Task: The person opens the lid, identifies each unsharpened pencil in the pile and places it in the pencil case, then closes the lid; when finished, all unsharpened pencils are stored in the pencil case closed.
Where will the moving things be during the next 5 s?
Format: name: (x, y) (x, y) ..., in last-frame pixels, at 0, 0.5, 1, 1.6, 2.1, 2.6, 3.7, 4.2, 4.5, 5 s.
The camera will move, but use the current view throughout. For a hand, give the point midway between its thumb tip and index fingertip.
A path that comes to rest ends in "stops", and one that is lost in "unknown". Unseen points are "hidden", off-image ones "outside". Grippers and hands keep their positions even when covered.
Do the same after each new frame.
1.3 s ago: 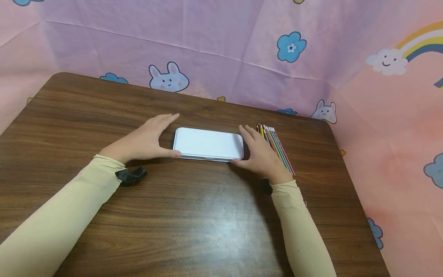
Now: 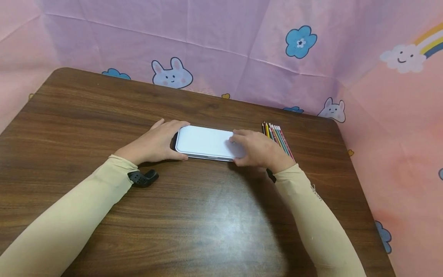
white pencil case: (210, 143) (210, 143) (212, 143) (213, 142) (213, 138) (215, 128) (215, 129) (215, 127) (214, 127) hidden
right hand: (224, 150) (225, 150) (226, 147) (229, 143) (237, 124) (244, 112) (238, 119) (245, 126) (257, 145) (254, 151)

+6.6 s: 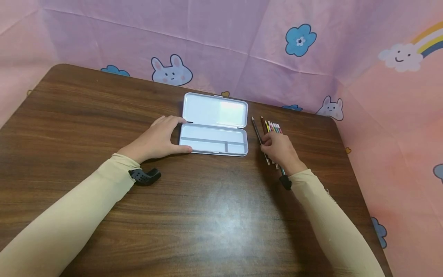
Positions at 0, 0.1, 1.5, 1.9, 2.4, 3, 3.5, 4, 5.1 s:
red unsharpened pencil: hidden hidden (290, 147) (285, 134) (242, 126) (218, 135) (212, 137) stops
right hand: (255, 144) (255, 144) (283, 148) (279, 136) (238, 129) (212, 135) (205, 136) (207, 138) (281, 150)

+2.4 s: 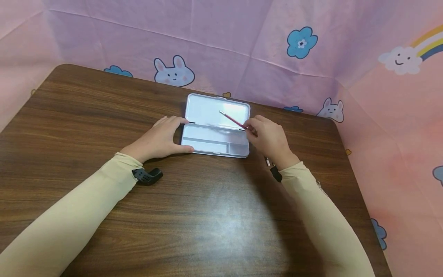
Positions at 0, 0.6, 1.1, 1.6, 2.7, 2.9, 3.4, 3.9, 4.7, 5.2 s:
red unsharpened pencil: (244, 127) (219, 135) (214, 137) stops
right hand: (240, 130) (213, 135) (207, 136) (208, 139) (282, 151) (281, 151) (279, 151) (280, 151) (281, 152) (284, 149)

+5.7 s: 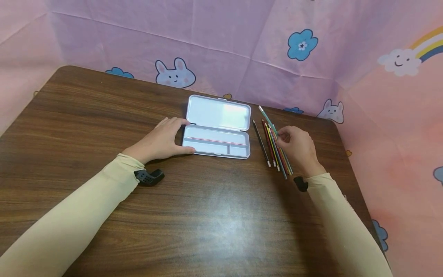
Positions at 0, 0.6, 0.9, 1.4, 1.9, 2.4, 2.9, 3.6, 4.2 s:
teal unsharpened pencil: (275, 131) (220, 131) (215, 137) stops
right hand: (271, 137) (221, 136) (212, 137) (213, 139) (217, 139) (273, 140) (277, 151) stops

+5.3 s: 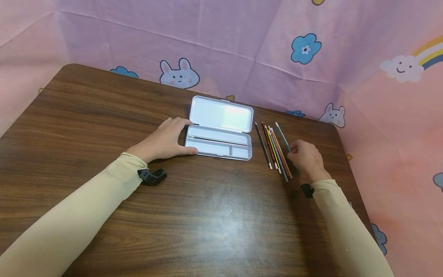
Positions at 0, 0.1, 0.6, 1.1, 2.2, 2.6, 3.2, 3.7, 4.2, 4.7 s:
green unsharpened pencil: (288, 146) (287, 141) (242, 131) (219, 134) (219, 138) stops
right hand: (283, 151) (281, 147) (243, 136) (220, 136) (219, 137) (254, 138) (279, 154) stops

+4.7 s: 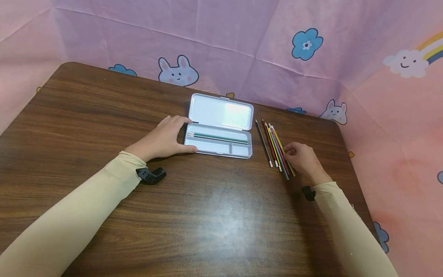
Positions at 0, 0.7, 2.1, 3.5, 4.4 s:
yellow unsharpened pencil: (284, 151) (283, 151) (221, 130) (219, 135) (219, 135)
right hand: (277, 153) (277, 153) (220, 133) (236, 130) (271, 148)

